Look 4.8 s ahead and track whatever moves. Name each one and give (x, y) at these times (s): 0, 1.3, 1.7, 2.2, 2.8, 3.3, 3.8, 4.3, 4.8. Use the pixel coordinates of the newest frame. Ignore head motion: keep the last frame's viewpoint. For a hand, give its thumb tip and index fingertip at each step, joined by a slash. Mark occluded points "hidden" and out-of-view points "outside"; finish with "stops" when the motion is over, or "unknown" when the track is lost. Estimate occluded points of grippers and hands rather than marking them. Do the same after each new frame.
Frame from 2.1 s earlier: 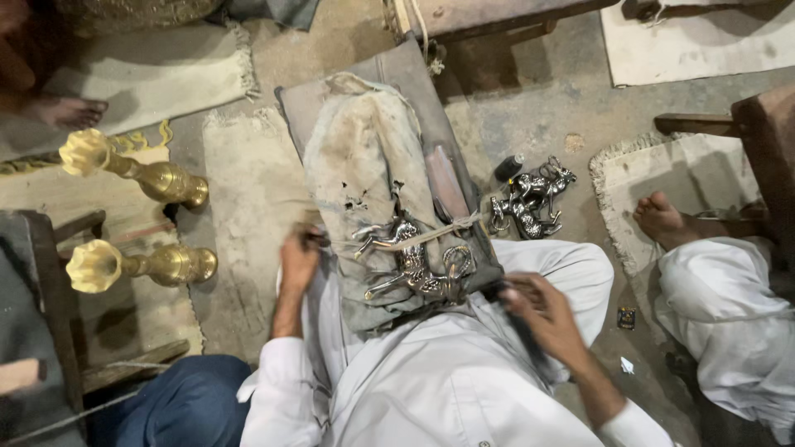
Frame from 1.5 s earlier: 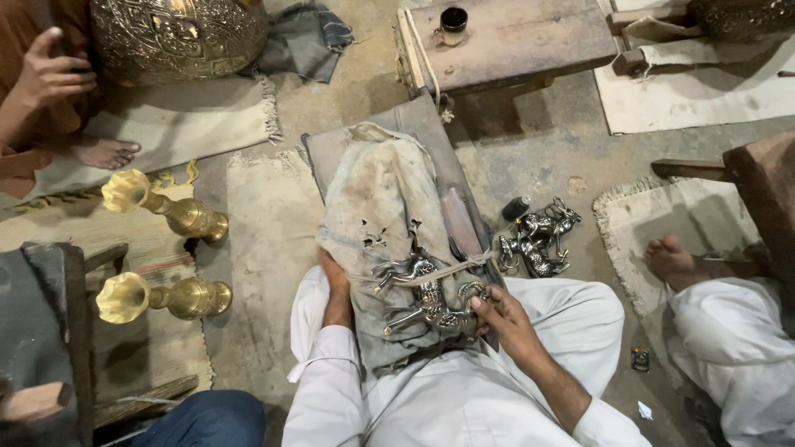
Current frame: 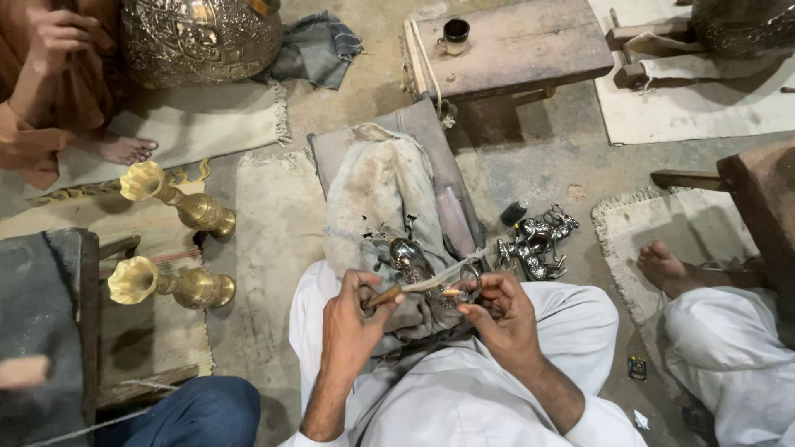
small brown chisel: (383, 297) hidden hidden hidden hidden hidden (306, 282) (350, 255) (361, 258)
beige rope strap: (440, 277) (391, 254) (397, 256) (399, 254) (400, 253) (399, 251) (412, 254) stops
left hand: (396, 297)/(375, 283) (346, 253)/(347, 236) (354, 254)/(350, 253) (378, 254)/(376, 247) (378, 248)/(377, 238) (354, 232)/(351, 220) (325, 284)/(318, 276) (374, 275)/(363, 255) (385, 269)/(373, 253)
right hand: (465, 305)/(471, 285) (446, 286)/(442, 248) (450, 283)/(451, 241) (454, 279)/(455, 239) (457, 277)/(458, 237) (453, 277)/(457, 236) (517, 240)/(513, 231) (494, 272)/(481, 269) (518, 267)/(512, 252)

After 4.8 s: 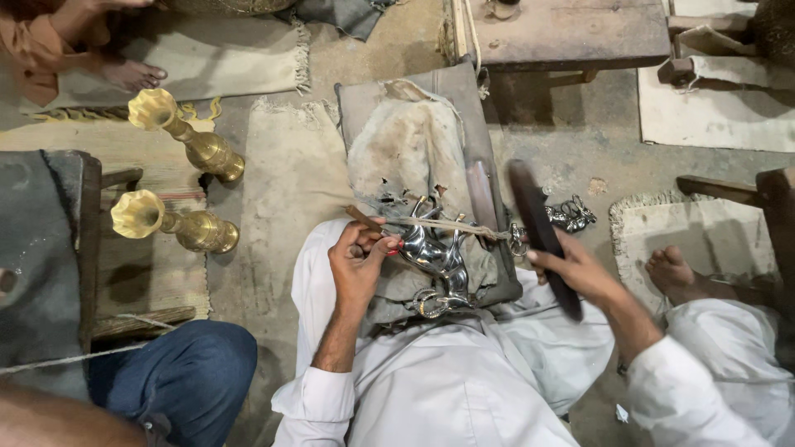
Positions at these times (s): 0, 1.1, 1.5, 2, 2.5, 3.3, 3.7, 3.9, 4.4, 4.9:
dark wooden striking stick: (544, 241) (472, 156) (452, 147) (460, 161) (474, 153) (557, 197) (513, 184) (556, 188) (483, 194) (565, 178)
small brown chisel: (369, 223) (381, 233) (381, 237) (377, 242) (383, 241) (397, 243) (404, 244) (401, 245) stops
left hand: (392, 238)/(382, 220) (400, 243)/(392, 237) (405, 246)/(393, 241) (403, 249)/(388, 241) (407, 249)/(394, 243) (407, 256)/(417, 246) (404, 253)/(409, 239) (406, 260)/(412, 249) (406, 254)/(402, 248) (403, 257)/(402, 249)
right hand: (525, 254)/(520, 238) (449, 170)/(420, 148) (428, 162)/(392, 138) (449, 170)/(425, 151) (447, 177)/(432, 158) (526, 211)/(506, 184) (515, 194)/(504, 161) (526, 199)/(510, 182) (487, 214)/(465, 173) (525, 190)/(500, 172)

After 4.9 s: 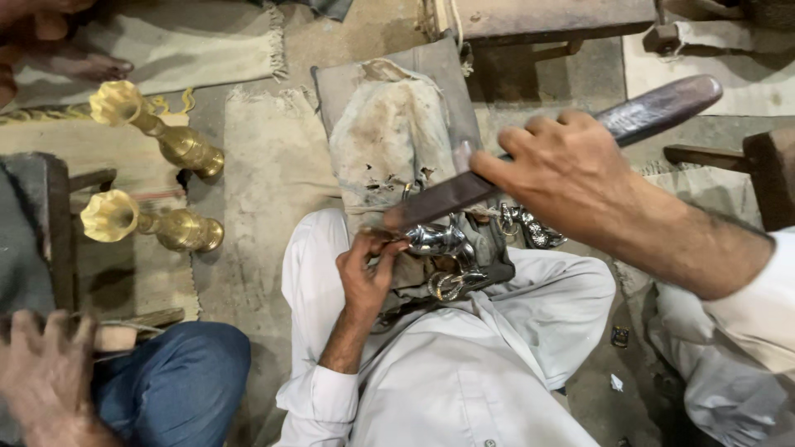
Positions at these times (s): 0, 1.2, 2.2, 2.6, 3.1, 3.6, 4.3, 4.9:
dark wooden striking stick: (553, 154) (477, 132) (548, 168) (542, 171) (514, 189) (498, 162) (501, 136) (542, 163)
small brown chisel: (388, 233) (376, 222) hidden hidden (376, 239) (378, 231) (381, 220) (402, 209)
left hand: (394, 244)/(392, 236) (401, 233)/(385, 228) (395, 249)/(409, 228) (394, 254)/(411, 233) (398, 242)/(385, 237) (397, 243)/(382, 236) (401, 234)/(385, 227) (411, 230)/(399, 211)
right hand: (513, 168)/(487, 151) (444, 153)/(424, 130) (527, 186)/(503, 159) (548, 173)/(531, 149) (517, 206)/(499, 170) (451, 183)/(437, 167) (467, 151)/(444, 130) (525, 177)/(503, 153)

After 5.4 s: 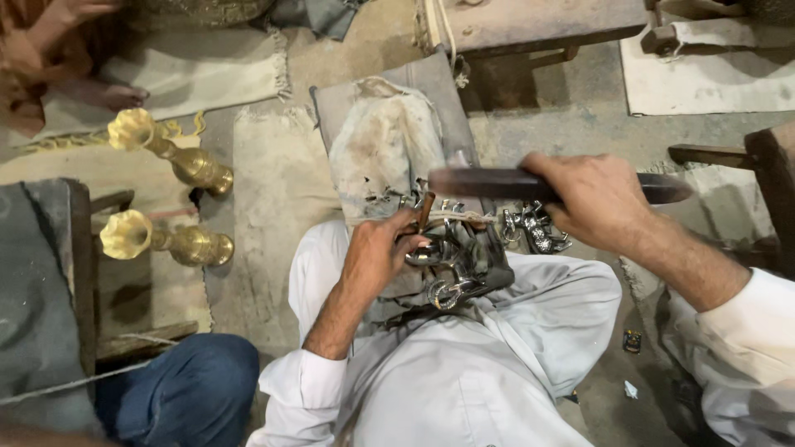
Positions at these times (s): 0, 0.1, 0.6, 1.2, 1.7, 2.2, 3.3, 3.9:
dark wooden striking stick: (559, 186) (555, 174) (526, 185) (452, 182) (498, 150) (548, 181) (489, 216) (540, 198)
small brown chisel: (424, 214) (429, 216) (380, 238) (387, 229) (393, 222) (433, 213) hidden hidden
left hand: (425, 240)/(419, 216) (428, 240)/(425, 217) (408, 247)/(391, 241) (402, 248)/(384, 245) (413, 239)/(397, 230) (432, 241)/(431, 215) (400, 263)/(388, 258) (406, 263)/(421, 247)
right hand: (548, 203)/(533, 166) (543, 203)/(536, 165) (526, 205)/(511, 167) (443, 181)/(423, 167) (479, 157)/(450, 143) (538, 194)/(521, 160) (484, 209)/(468, 189) (546, 209)/(527, 178)

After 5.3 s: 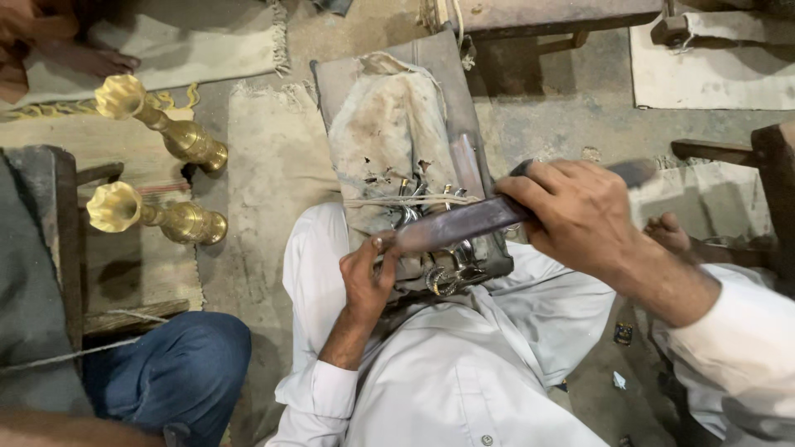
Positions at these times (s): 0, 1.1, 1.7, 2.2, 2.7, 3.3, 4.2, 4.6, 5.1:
silver animal figurine: (452, 255) (452, 255) (452, 255) (452, 255) (452, 255) (452, 255) (452, 255) (430, 246) (419, 249)
dark wooden striking stick: (522, 207) (512, 173) (517, 204) (484, 161) (511, 137) (543, 197) (500, 265) (481, 263) (469, 278)
small brown chisel: (383, 241) hidden (379, 198) (394, 214) (403, 201) (439, 204) (370, 194) (380, 194) (392, 260)
beige rope strap: (422, 200) (422, 200) (422, 200) (422, 200) (422, 200) (422, 200) (422, 200) (438, 201) (442, 225)
left hand: (389, 245)/(392, 235) (402, 251)/(388, 239) (403, 218)/(391, 200) (410, 224)/(392, 216) (414, 224)/(401, 205) (432, 232)/(433, 203) (377, 223)/(369, 200) (382, 218)/(376, 193) (393, 277)/(394, 253)
right hand: (523, 211)/(506, 184) (450, 203)/(434, 191) (502, 231)/(509, 200) (487, 174)/(467, 143) (506, 158)/(494, 120) (542, 208)/(527, 171) (478, 286)/(484, 246) (455, 295)/(466, 263) (442, 296)/(460, 277)

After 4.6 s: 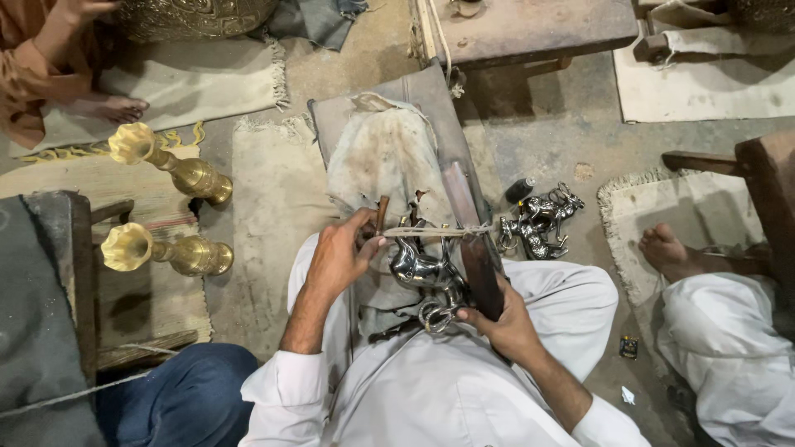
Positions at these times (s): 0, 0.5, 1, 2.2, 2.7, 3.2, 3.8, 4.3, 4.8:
dark wooden striking stick: (483, 281) (472, 296) (473, 287) (504, 172) (525, 159) (539, 202) (547, 208) (544, 241) (519, 178)
small brown chisel: (380, 217) (395, 282) (389, 271) (393, 228) (409, 223) (438, 229) (438, 227) (406, 213) (413, 220)
beige rope strap: (432, 231) (439, 251) stops
left hand: (383, 241)/(376, 217) (397, 299)/(396, 275) (384, 292)/(386, 269) (406, 244)/(390, 230) (416, 246)/(405, 221) (429, 255)/(433, 231) (426, 254)/(432, 230) (412, 241)/(407, 217) (420, 245)/(411, 218)
right hand: (459, 313)/(469, 281) (446, 315)/(463, 295) (451, 312)/(461, 294) (486, 180)/(456, 159) (515, 186)/(517, 150) (532, 229)/(538, 198) (544, 237)/(551, 205) (543, 257)/(528, 221) (524, 200)/(502, 169)

